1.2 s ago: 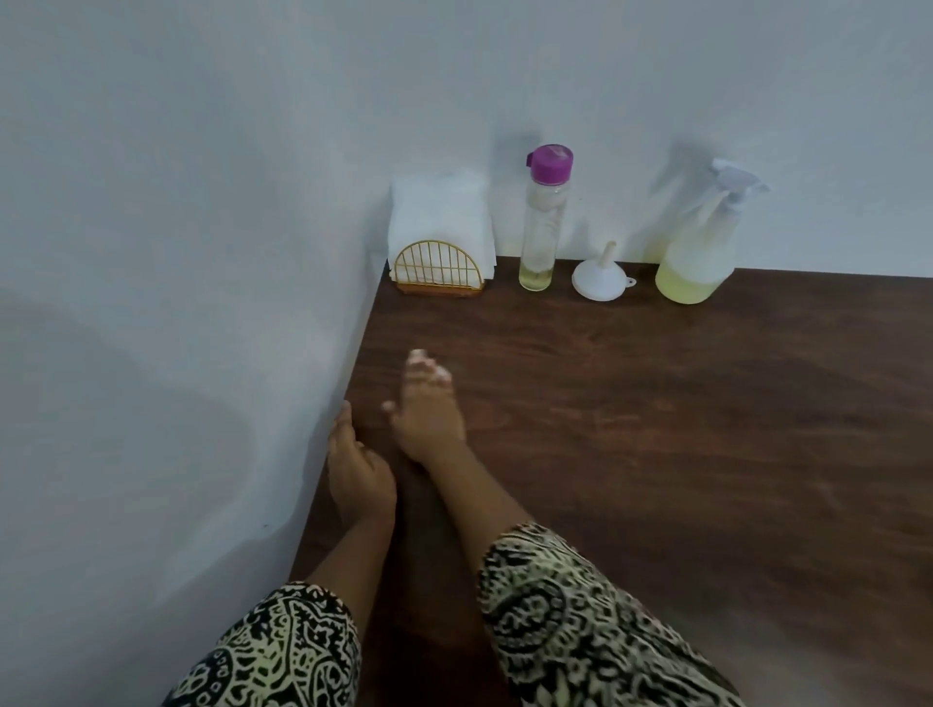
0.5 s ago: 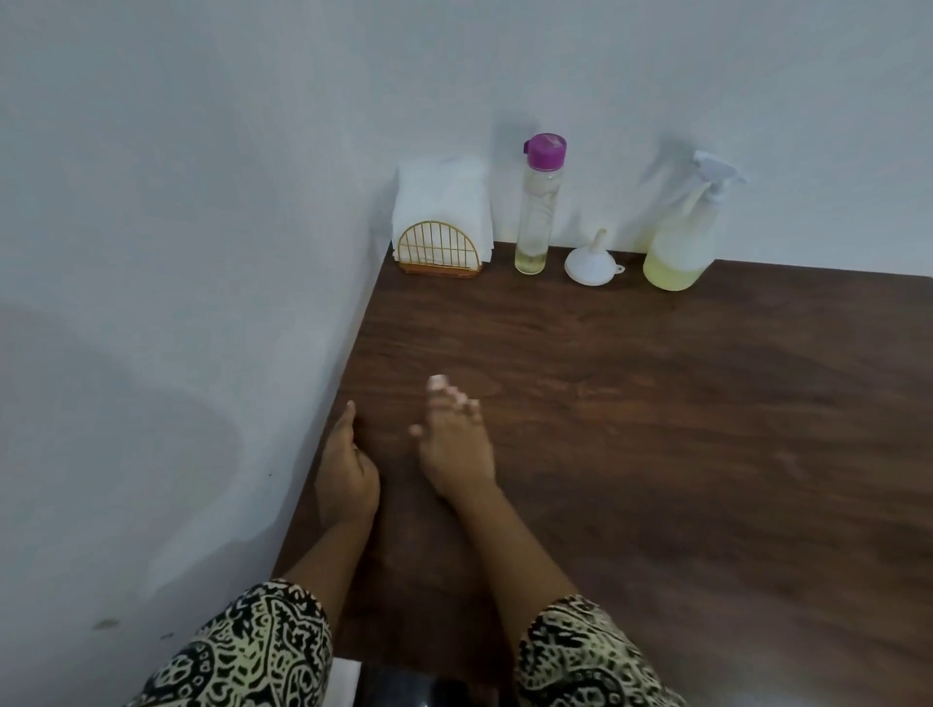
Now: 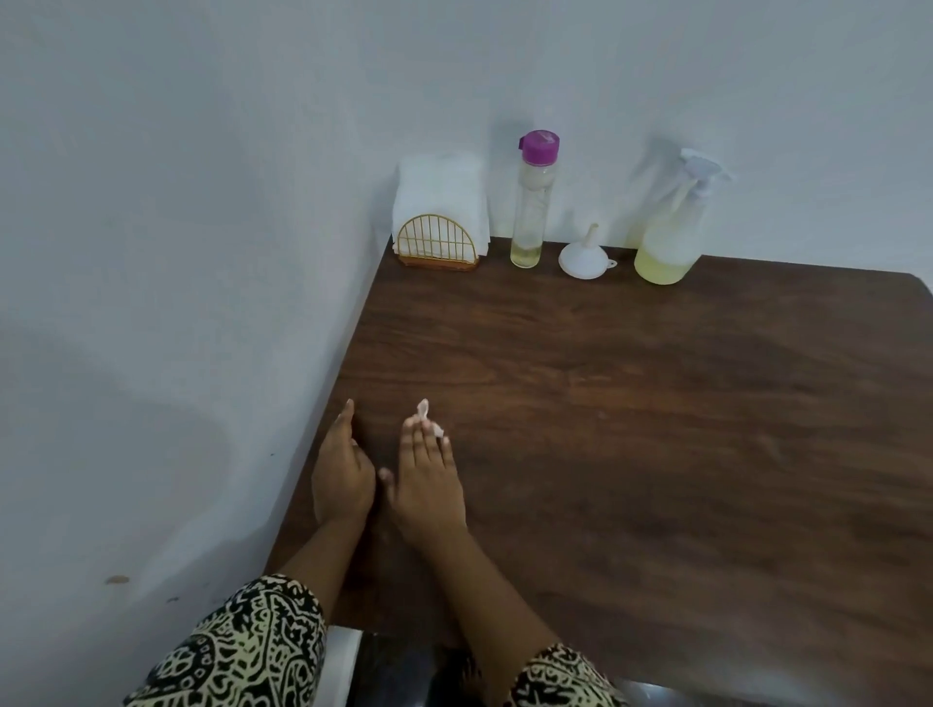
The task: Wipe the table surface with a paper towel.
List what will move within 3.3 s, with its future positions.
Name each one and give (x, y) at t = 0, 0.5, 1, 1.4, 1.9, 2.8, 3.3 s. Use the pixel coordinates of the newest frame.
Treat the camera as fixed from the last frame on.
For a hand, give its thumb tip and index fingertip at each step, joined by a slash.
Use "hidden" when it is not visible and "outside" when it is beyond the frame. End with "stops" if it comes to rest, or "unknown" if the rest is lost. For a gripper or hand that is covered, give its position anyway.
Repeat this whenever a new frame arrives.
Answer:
small crumpled white paper towel: (426, 420) (412, 454) (523, 397) (445, 497) (503, 462) (756, 465) outside
left hand: (347, 442)/(345, 402) (350, 442)/(349, 403) (352, 442)/(352, 404) (351, 441)/(351, 404) (352, 442)/(352, 404) (637, 486)/(643, 455) outside
right hand: (386, 465)/(416, 417) (429, 470)/(416, 440) (539, 393)/(538, 394) (457, 516)/(454, 515) (509, 463)/(495, 454) (756, 478)/(760, 471) outside

